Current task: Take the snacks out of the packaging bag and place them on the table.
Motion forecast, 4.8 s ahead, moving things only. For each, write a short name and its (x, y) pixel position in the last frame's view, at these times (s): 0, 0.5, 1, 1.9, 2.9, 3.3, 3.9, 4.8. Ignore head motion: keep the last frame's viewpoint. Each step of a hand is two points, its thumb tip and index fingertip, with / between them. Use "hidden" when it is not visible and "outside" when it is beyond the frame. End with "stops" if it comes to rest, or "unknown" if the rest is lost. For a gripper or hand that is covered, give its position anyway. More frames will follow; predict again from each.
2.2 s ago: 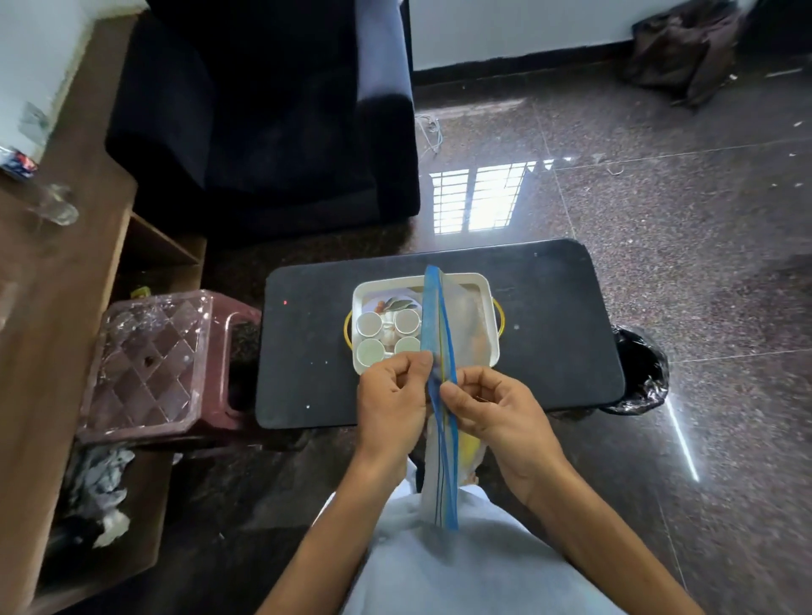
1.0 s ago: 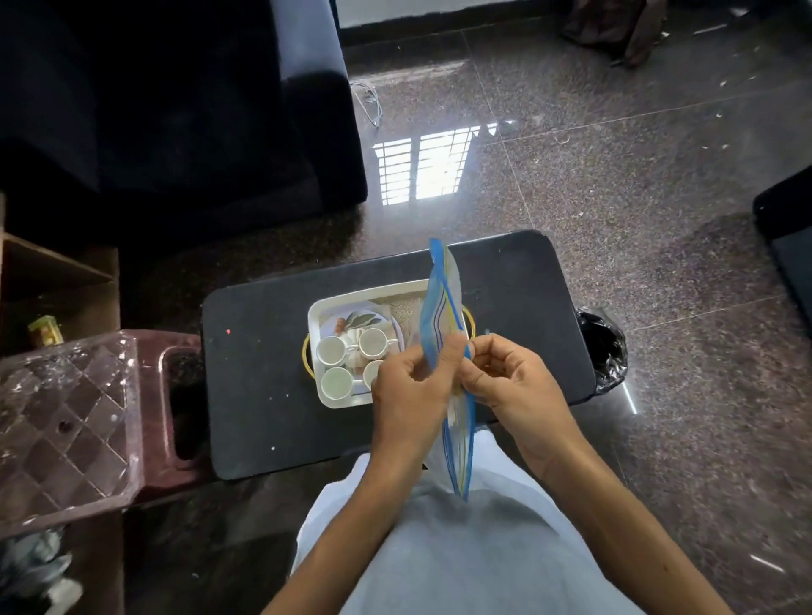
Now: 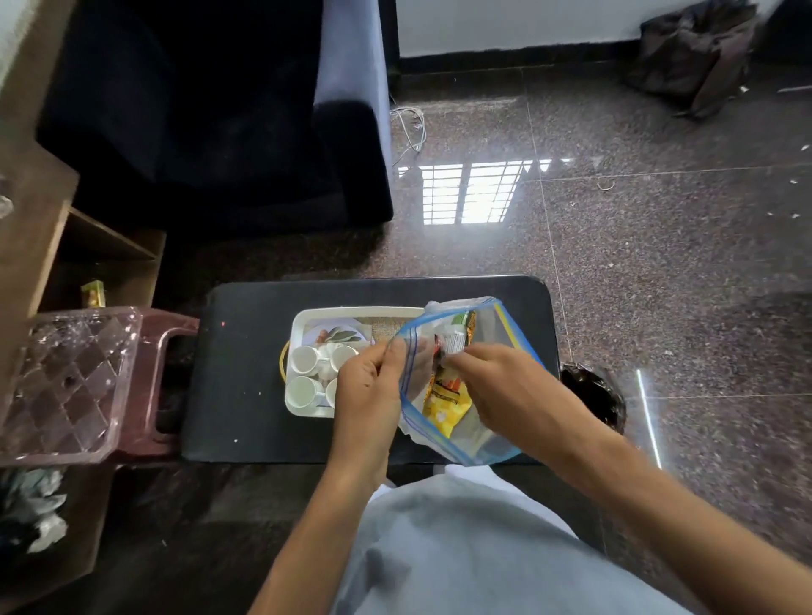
clear zip bag with blue seal: (467, 378) (407, 411) (355, 427) (455, 430) (498, 424) (489, 440) (489, 419) (496, 444)
green snack packet: hidden hidden (369, 426) (502, 367) (492, 357) stops
maroon and orange mixture packet: (445, 378) hidden hidden (438, 401) hidden hidden (479, 437) (487, 325)
yellow Zoff soya chunks packet: (448, 406) (378, 423) (337, 416) (462, 411) (484, 445) (467, 455) (488, 397) (485, 427)
left hand: (402, 338)/(439, 345) (344, 362)/(373, 371) (314, 368)/(338, 389) (381, 421)/(407, 416) (443, 421)/(468, 427) (436, 423)/(462, 433) (436, 409)/(458, 423) (443, 428)/(462, 435)
right hand: (475, 381)/(448, 370) (426, 382)/(424, 385) (384, 428)/(378, 422) (516, 373)/(517, 378) (472, 421)/(462, 425) (479, 447)/(473, 439) (509, 444)/(514, 443) (500, 321)/(505, 333)

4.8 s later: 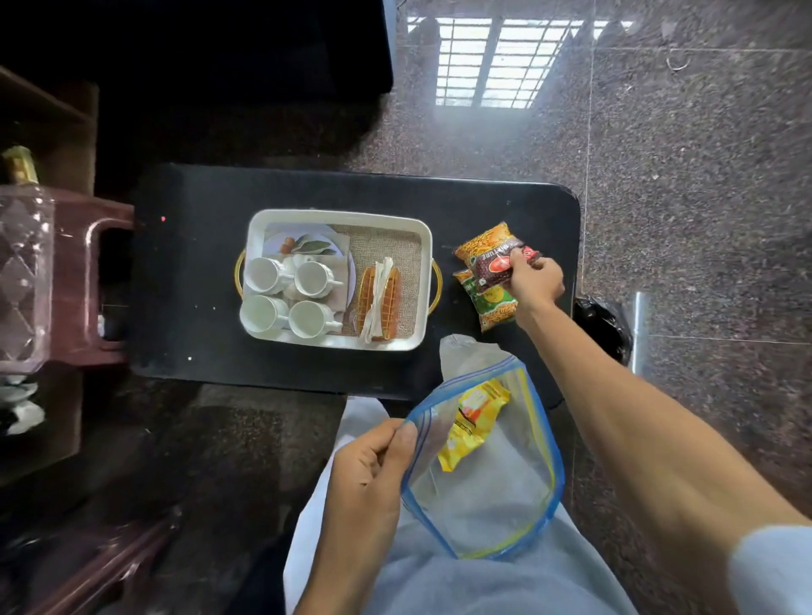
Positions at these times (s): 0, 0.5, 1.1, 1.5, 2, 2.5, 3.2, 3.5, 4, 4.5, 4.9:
clear zip bag with blue seal: (485, 450) (454, 407) (488, 433) (493, 464) (426, 437) (461, 481) (467, 421) (471, 412) (473, 425) (480, 465) (434, 447)
maroon and orange mixture packet: (496, 255) (470, 260) stops
yellow Zoff soya chunks packet: (473, 422) (443, 387) (471, 383) (480, 380) (472, 392) (459, 413) (530, 261) (522, 269) (524, 280) stops
left hand: (412, 420)/(440, 426) (395, 395)/(424, 392) (415, 394)/(448, 397) (409, 409)/(446, 420) (395, 417)/(421, 423) (380, 398)/(414, 405) (400, 393)/(426, 388) (401, 391)/(427, 386) (404, 403)/(430, 397) (402, 426)/(429, 420) (383, 381)/(417, 391)
right hand: (514, 249)/(518, 265) (498, 267)/(502, 280) (461, 428)/(426, 401) (448, 408)/(437, 383) (440, 432)/(429, 424) (479, 421)/(459, 383) (544, 252)/(542, 259) (540, 254)/(531, 269) (535, 285)/(531, 299) (548, 317)/(542, 325) (447, 481)/(468, 352)

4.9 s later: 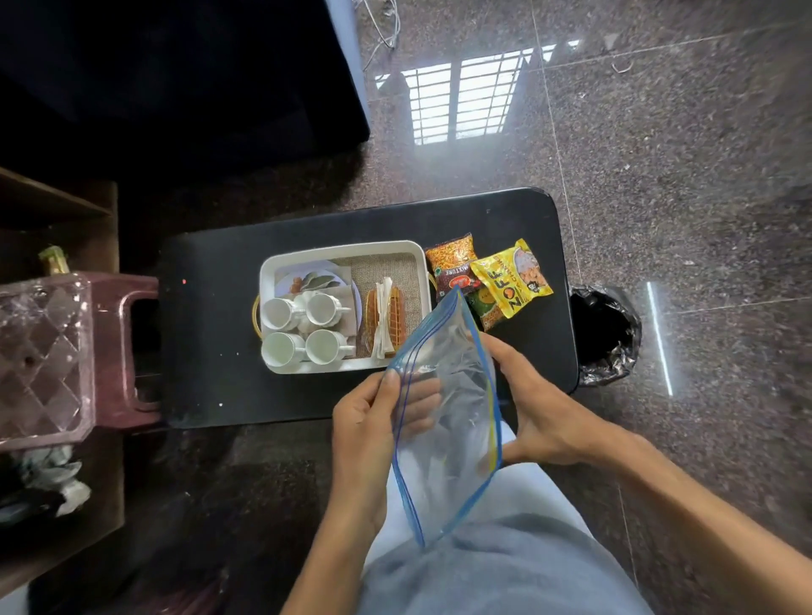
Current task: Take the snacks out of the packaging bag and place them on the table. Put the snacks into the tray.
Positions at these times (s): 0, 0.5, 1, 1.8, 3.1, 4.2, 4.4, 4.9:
clear zip bag with blue seal: (444, 412) (459, 371) (552, 379) (663, 358) (586, 327) hidden hidden hidden
yellow Zoff soya chunks packet: (511, 278) (511, 278) (511, 278) (511, 278) (511, 278) (524, 285) (534, 272) (498, 256)
left hand: (392, 368)/(423, 371) (370, 372)/(379, 366) (552, 380)/(527, 358) (643, 373)/(638, 355) (515, 383)/(523, 370) (395, 340)/(421, 329) (394, 315)/(417, 304) (441, 298)/(414, 258)
right hand: (468, 454)/(466, 336) (477, 362)/(500, 330) (545, 387)/(530, 391) (659, 354)/(642, 344) (581, 279)/(573, 275) (485, 274)/(492, 273) (511, 259)/(519, 261) (519, 236)/(501, 226)

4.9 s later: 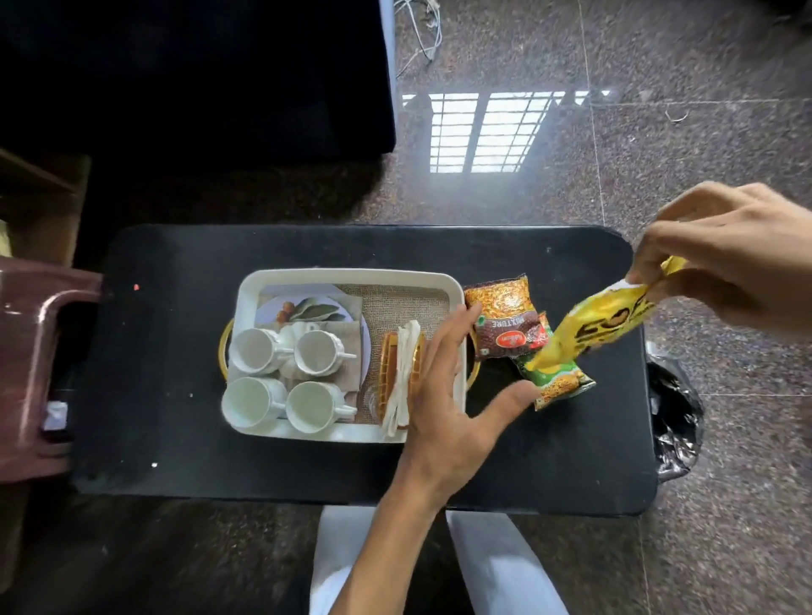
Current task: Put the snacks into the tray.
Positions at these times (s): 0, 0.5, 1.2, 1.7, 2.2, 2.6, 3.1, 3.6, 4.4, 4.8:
maroon and orange mixture packet: (505, 317) (505, 317) (505, 317) (505, 317) (505, 317) (508, 309) (508, 297) (487, 270) (376, 267) (361, 278)
yellow Zoff soya chunks packet: (601, 320) (321, 253) (301, 270) (287, 276) stops
left hand: (528, 382)/(482, 308) (299, 301)/(294, 275) (250, 268)/(258, 262) (248, 279)/(250, 270) (329, 280)/(339, 271) (477, 277)/(492, 272) (499, 271)/(512, 253) (482, 283)/(493, 251) (338, 258)/(344, 250) (335, 273)/(337, 277)
right hand: (652, 297)/(635, 279) (302, 206)/(316, 183) (291, 284)/(312, 263) (297, 288)/(328, 265) (468, 284)/(476, 277) (475, 325)/(541, 303) (520, 325)/(525, 287) (519, 276)/(494, 216) (362, 263)/(389, 253) (357, 275)/(381, 271)

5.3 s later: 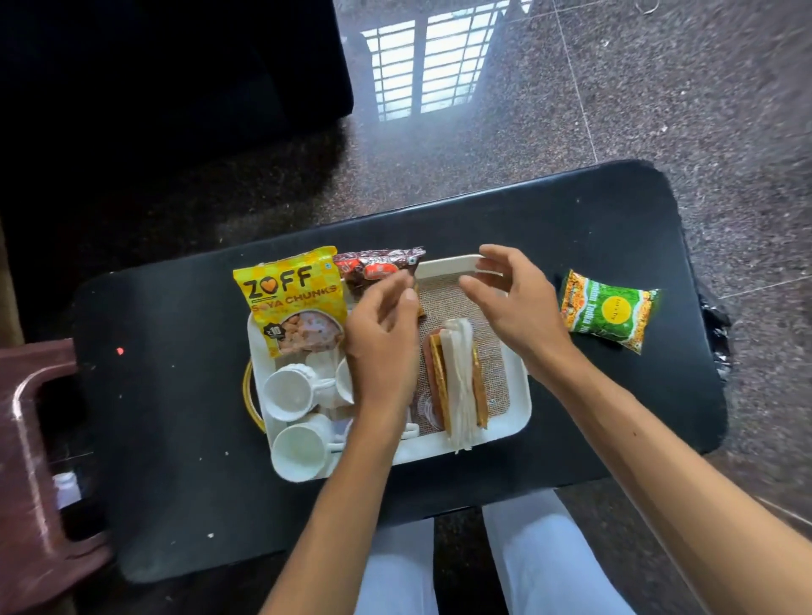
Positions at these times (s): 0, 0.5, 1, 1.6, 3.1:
green snack packet: (608, 311) (618, 313) (593, 299) (553, 257) (453, 272)
left hand: (406, 291)/(403, 270) (604, 301)/(606, 272) (605, 298)/(594, 261) (551, 239)/(538, 246) (441, 273)/(424, 267)
right hand: (462, 276)/(481, 246) (645, 315)/(676, 299) (615, 300)/(636, 278) (602, 240)/(581, 237) (484, 264)/(496, 240)

